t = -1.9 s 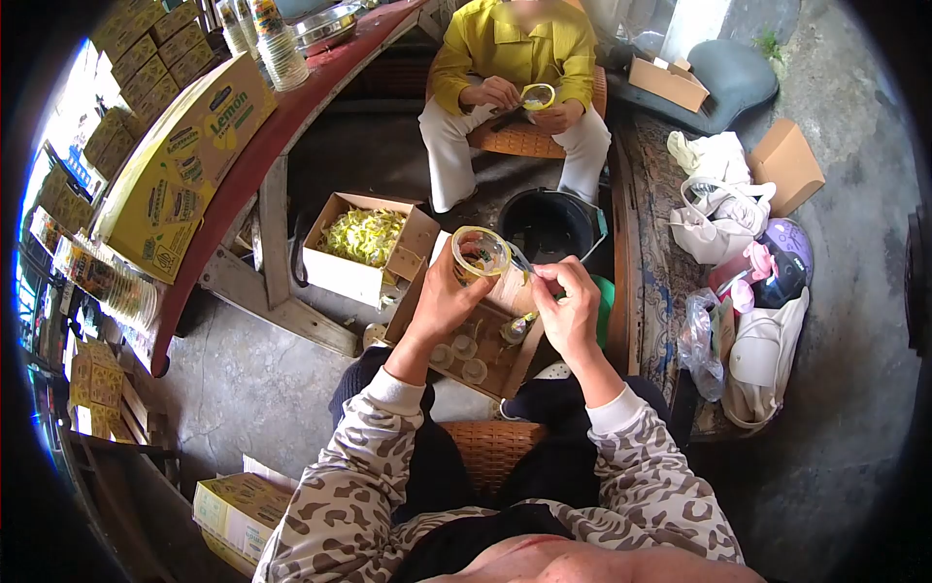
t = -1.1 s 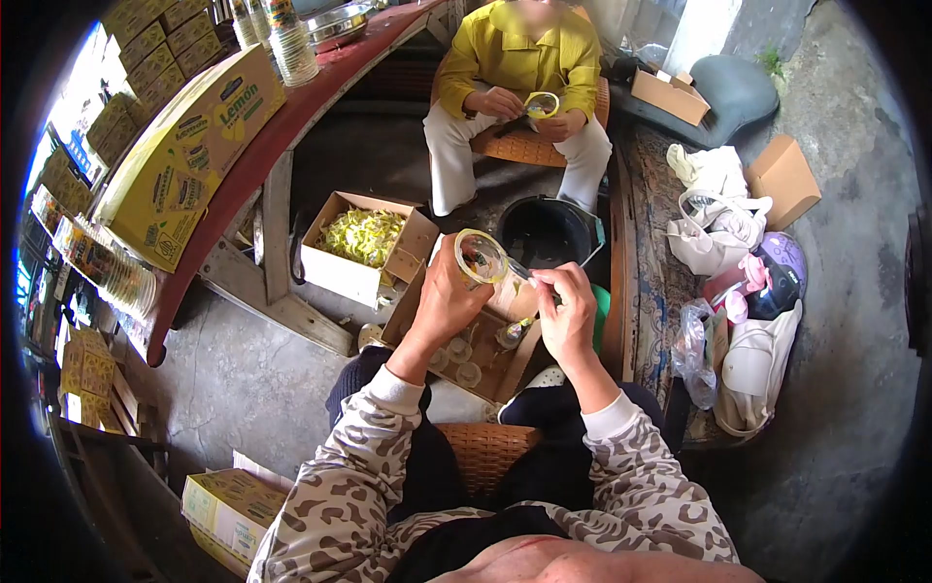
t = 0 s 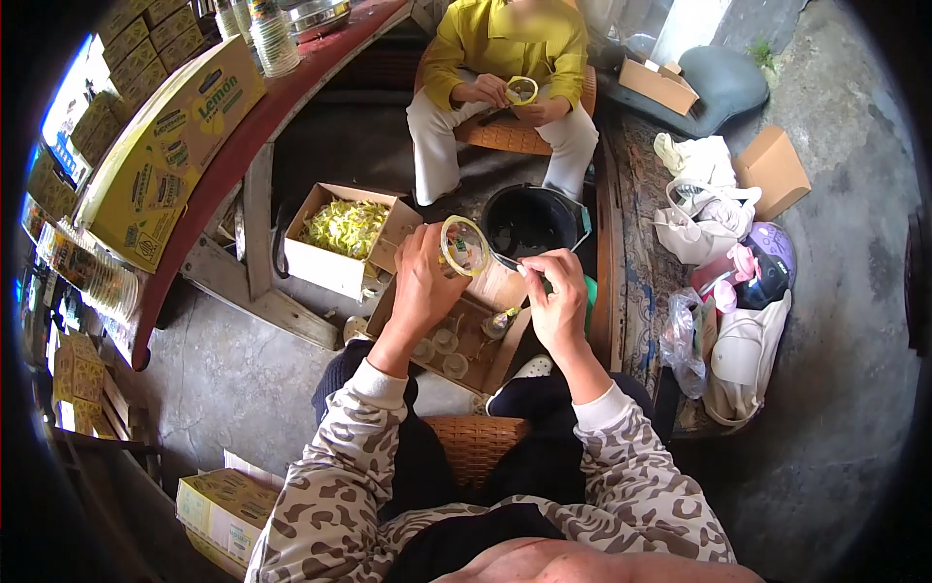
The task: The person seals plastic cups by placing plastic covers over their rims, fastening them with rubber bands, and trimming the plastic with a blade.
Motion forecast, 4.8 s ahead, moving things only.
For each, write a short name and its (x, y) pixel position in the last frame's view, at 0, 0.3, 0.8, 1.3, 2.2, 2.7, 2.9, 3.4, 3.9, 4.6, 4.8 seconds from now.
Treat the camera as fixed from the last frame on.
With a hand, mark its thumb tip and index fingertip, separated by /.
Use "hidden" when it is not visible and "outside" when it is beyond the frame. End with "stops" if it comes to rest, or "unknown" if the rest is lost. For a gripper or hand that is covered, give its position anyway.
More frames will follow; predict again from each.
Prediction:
clear plastic cup with yellow rim: (462, 248) (459, 247) (459, 248) (460, 247) (457, 250) (449, 251) (450, 253) (451, 260) (453, 262) (456, 271) (455, 271)
small metal blade: (507, 261) (505, 260) (503, 262) (500, 262) (502, 257) (478, 275) (477, 275) (478, 279) (475, 279) (471, 289) (471, 287)
left hand: (465, 268)/(449, 230) (463, 274)/(446, 227) (463, 273)/(446, 227) (464, 272)/(448, 227) (462, 261)/(448, 227) (441, 263)/(444, 223) (443, 263)/(448, 224) (452, 276)/(444, 241) (449, 278)/(448, 243) (452, 290)/(446, 257) (453, 288)/(446, 255)
right hand: (526, 269)/(528, 265) (527, 269)/(529, 265) (524, 272)/(525, 266) (520, 273)/(522, 268) (528, 271)/(524, 260) (506, 290)/(498, 278) (502, 290)/(495, 279) (501, 293)/(493, 284) (498, 286)/(496, 283) (493, 301)/(487, 293) (494, 299)/(487, 289)

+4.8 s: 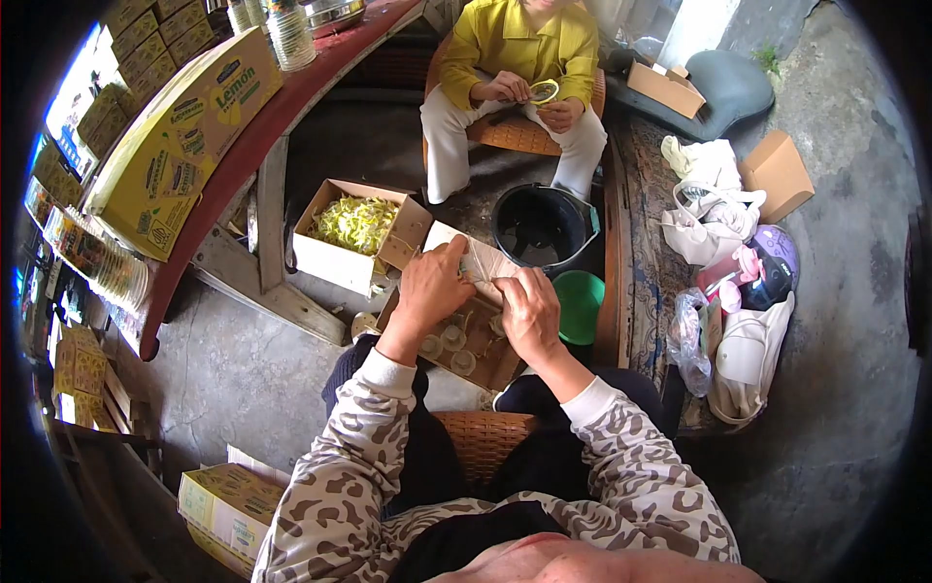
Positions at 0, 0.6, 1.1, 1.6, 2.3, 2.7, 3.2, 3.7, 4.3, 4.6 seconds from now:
clear plastic cup with yellow rim: (469, 265) (479, 268) (488, 262) (506, 294) (513, 301) (516, 290) (485, 257) (481, 261) (477, 273) (477, 276)
small metal blade: (485, 281) (496, 274) (542, 245) (548, 254) (534, 271) (540, 261) (532, 257) (501, 279) (496, 287) (500, 287)
left hand: (467, 283)/(461, 250) (480, 295)/(467, 261) (497, 286)/(481, 249) (503, 312)/(503, 274) (506, 315)/(515, 277) (507, 301)/(511, 268) (492, 270)/(476, 240) (481, 275)/(472, 248) (484, 294)/(466, 269) (486, 297)/(474, 273)
right hand: (507, 294)/(501, 283) (516, 285)/(511, 280) (554, 268)/(562, 252) (552, 281)/(551, 271) (524, 299)/(533, 292) (531, 283)/(537, 282) (541, 274)/(545, 265) (517, 291)/(517, 283) stops

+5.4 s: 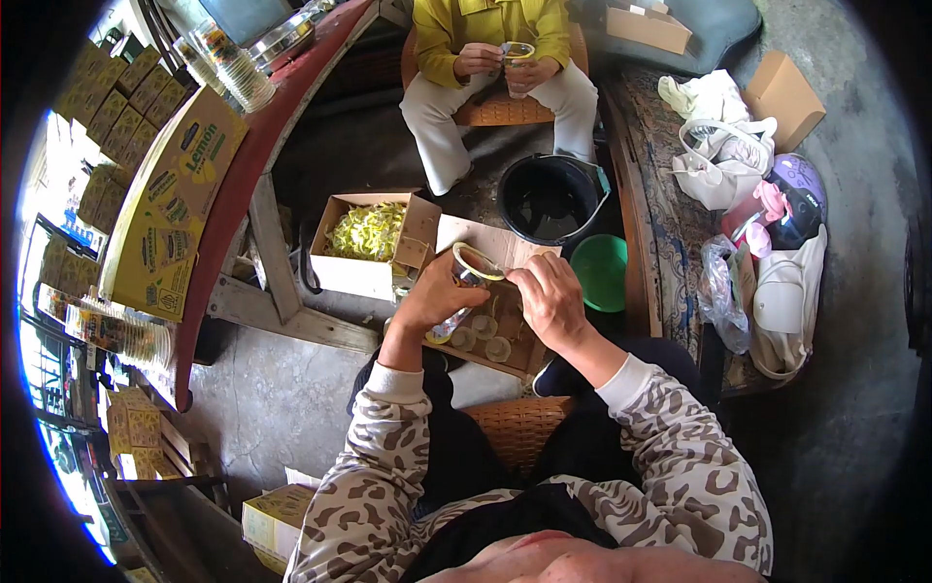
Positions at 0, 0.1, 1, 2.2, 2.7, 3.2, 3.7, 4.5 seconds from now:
clear plastic cup with yellow rim: (472, 268) (472, 267) (464, 252) (477, 258) (473, 259) (431, 276) (434, 294) (427, 294)
small metal blade: (499, 273) (500, 270) (512, 247) (517, 247) (515, 242) (599, 218) (669, 233) (719, 247)
left hand: (485, 293)/(478, 267) (486, 292)/(479, 267) (479, 272)/(466, 240) (497, 271)/(486, 252) (503, 264)/(478, 245) (459, 273)/(439, 254) (459, 291)/(439, 272) (449, 302)/(418, 273)
right hand: (517, 282)/(514, 275) (518, 280)/(514, 273) (533, 259)/(532, 254) (529, 262)/(528, 258) (532, 254)/(531, 247) (606, 234)/(612, 228) (666, 248)/(671, 238) (701, 262)/(703, 257)

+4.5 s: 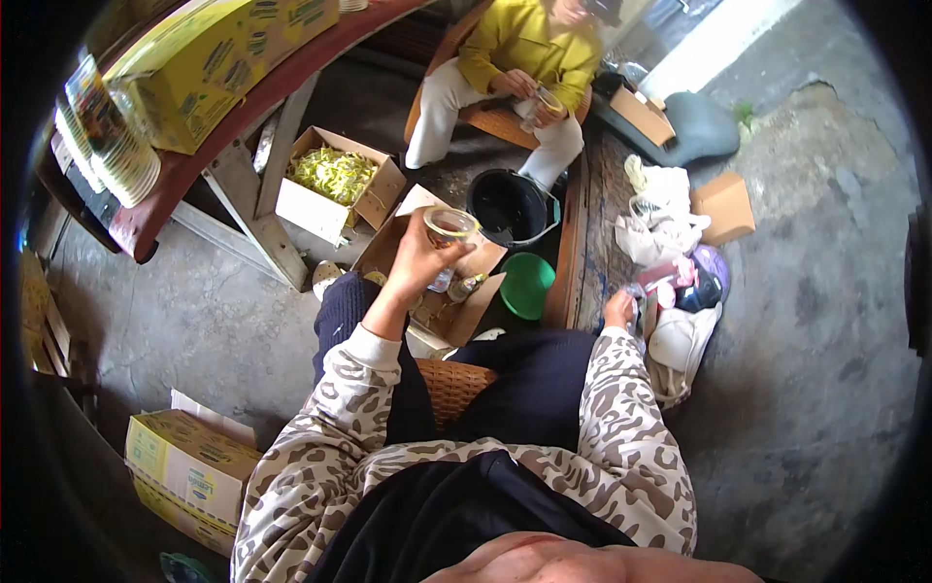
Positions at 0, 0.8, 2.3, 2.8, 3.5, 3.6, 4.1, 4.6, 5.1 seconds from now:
clear plastic cup with yellow rim: (449, 233) (484, 297) (474, 261) (480, 261) (488, 265) (487, 263) (478, 257) (475, 225) (486, 190)
left hand: (469, 245)/(444, 215) (494, 321)/(481, 288) (483, 284)/(473, 237) (490, 282)/(481, 232) (486, 288)/(480, 245) (483, 286)/(480, 244) (481, 278)/(478, 240) (487, 245)/(474, 205) (502, 208)/(491, 178)
right hand: (616, 298)/(618, 296) (508, 324)/(521, 298) (497, 276)/(498, 273) (509, 276)/(509, 271) (498, 282)/(506, 282) (498, 284)/(505, 283) (520, 273)/(515, 272) (519, 267)/(524, 262) (495, 245)/(500, 230)

